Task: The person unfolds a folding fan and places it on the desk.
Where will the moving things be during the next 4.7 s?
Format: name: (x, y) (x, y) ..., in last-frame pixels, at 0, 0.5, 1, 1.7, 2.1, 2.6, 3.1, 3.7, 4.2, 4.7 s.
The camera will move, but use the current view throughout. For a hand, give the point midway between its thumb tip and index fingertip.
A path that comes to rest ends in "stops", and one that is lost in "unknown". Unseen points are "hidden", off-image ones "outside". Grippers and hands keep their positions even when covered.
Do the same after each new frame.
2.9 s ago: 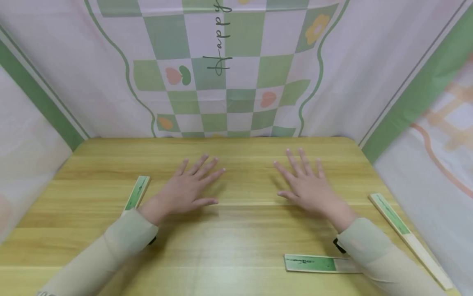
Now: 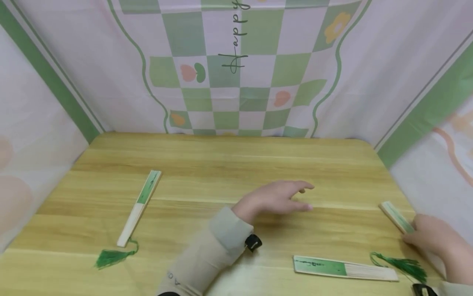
green folding fan without tassel: hidden hidden (391, 223) (326, 191) (301, 181) (283, 178) (268, 174) (253, 170) (247, 172) (245, 172)
left hand: (325, 197) (326, 202) (313, 189) (302, 179) (298, 180) (291, 179) (277, 173) (260, 169) (255, 170) (253, 170)

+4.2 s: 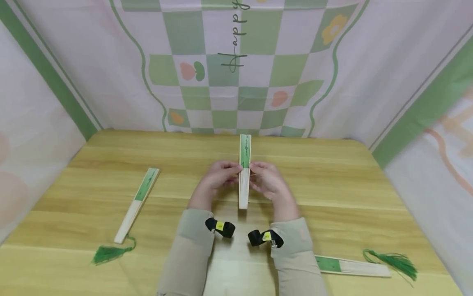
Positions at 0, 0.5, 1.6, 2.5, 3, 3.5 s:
green folding fan without tassel: (245, 170) (243, 170) (246, 163) (247, 157) stops
left hand: (253, 168) (250, 169) (250, 168) (242, 163) (238, 162) (234, 162)
right hand: (257, 166) (255, 167) (261, 165) (272, 162) (275, 162) (276, 162)

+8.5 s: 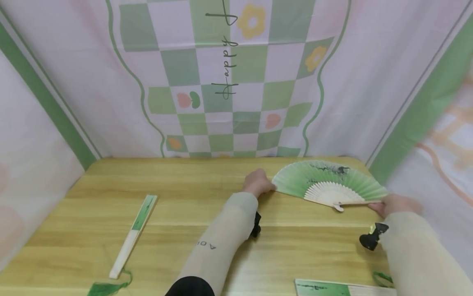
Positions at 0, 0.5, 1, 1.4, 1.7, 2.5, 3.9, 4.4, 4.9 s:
green folding fan with tassel: (347, 290) (347, 290) (347, 290) (347, 290) (347, 290) (336, 281) (286, 233) (268, 220) (255, 206)
left hand: (281, 188) (279, 188) (275, 198) (271, 224) (271, 243) (281, 264) (275, 206) (264, 190) (254, 177)

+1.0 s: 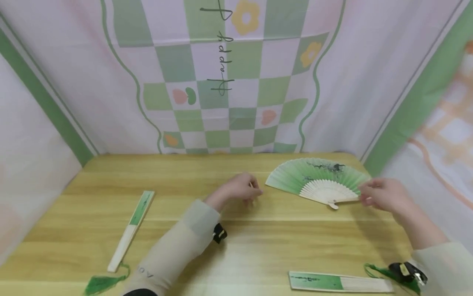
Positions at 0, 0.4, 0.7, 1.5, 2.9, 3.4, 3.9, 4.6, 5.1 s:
green folding fan with tassel: (341, 283) (341, 283) (341, 283) (328, 277) (279, 229) (261, 216) (249, 203) (245, 199) (245, 200)
left hand: (270, 195) (265, 221) (264, 239) (273, 260) (269, 203) (258, 186) (249, 174) (251, 189) (249, 190)
right hand: (370, 189) (346, 212) (333, 253) (323, 280) (280, 212) (266, 196) (258, 185) (257, 184) (253, 187)

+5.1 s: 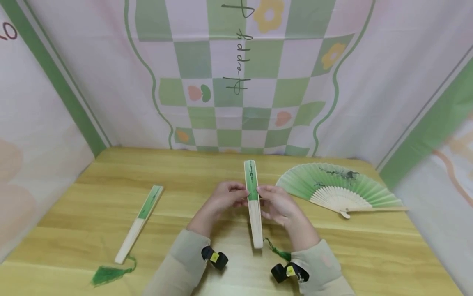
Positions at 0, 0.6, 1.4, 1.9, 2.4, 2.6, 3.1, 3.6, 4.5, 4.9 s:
green folding fan with tassel: (253, 202) (256, 201) (256, 195) (255, 194) (255, 191) (255, 190) (255, 187) (253, 184) (254, 180) (255, 177)
left hand: (259, 192) (260, 192) (255, 190) (251, 187) (247, 186) (245, 185) (242, 184) (238, 181) (234, 179) (233, 179)
right hand: (263, 189) (264, 188) (273, 186) (275, 186) (280, 184) (282, 184) (288, 183) (289, 184) (294, 183) (297, 183)

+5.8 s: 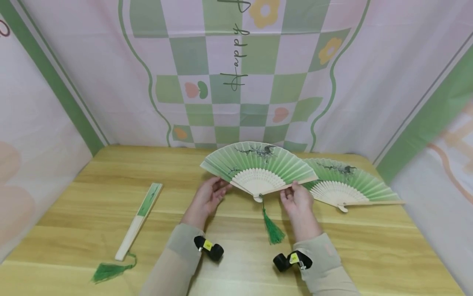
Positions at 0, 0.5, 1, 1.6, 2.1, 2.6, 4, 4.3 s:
green folding fan with tassel: (258, 169) (261, 168) (264, 166) (266, 164) (265, 165) (261, 162) (256, 183) (256, 183)
left hand: (233, 175) (235, 175) (236, 177) (235, 175) (232, 175) (224, 173) (206, 200) (207, 202)
right hand: (305, 178) (308, 180) (315, 181) (319, 181) (318, 180) (327, 178) (325, 196) (326, 197)

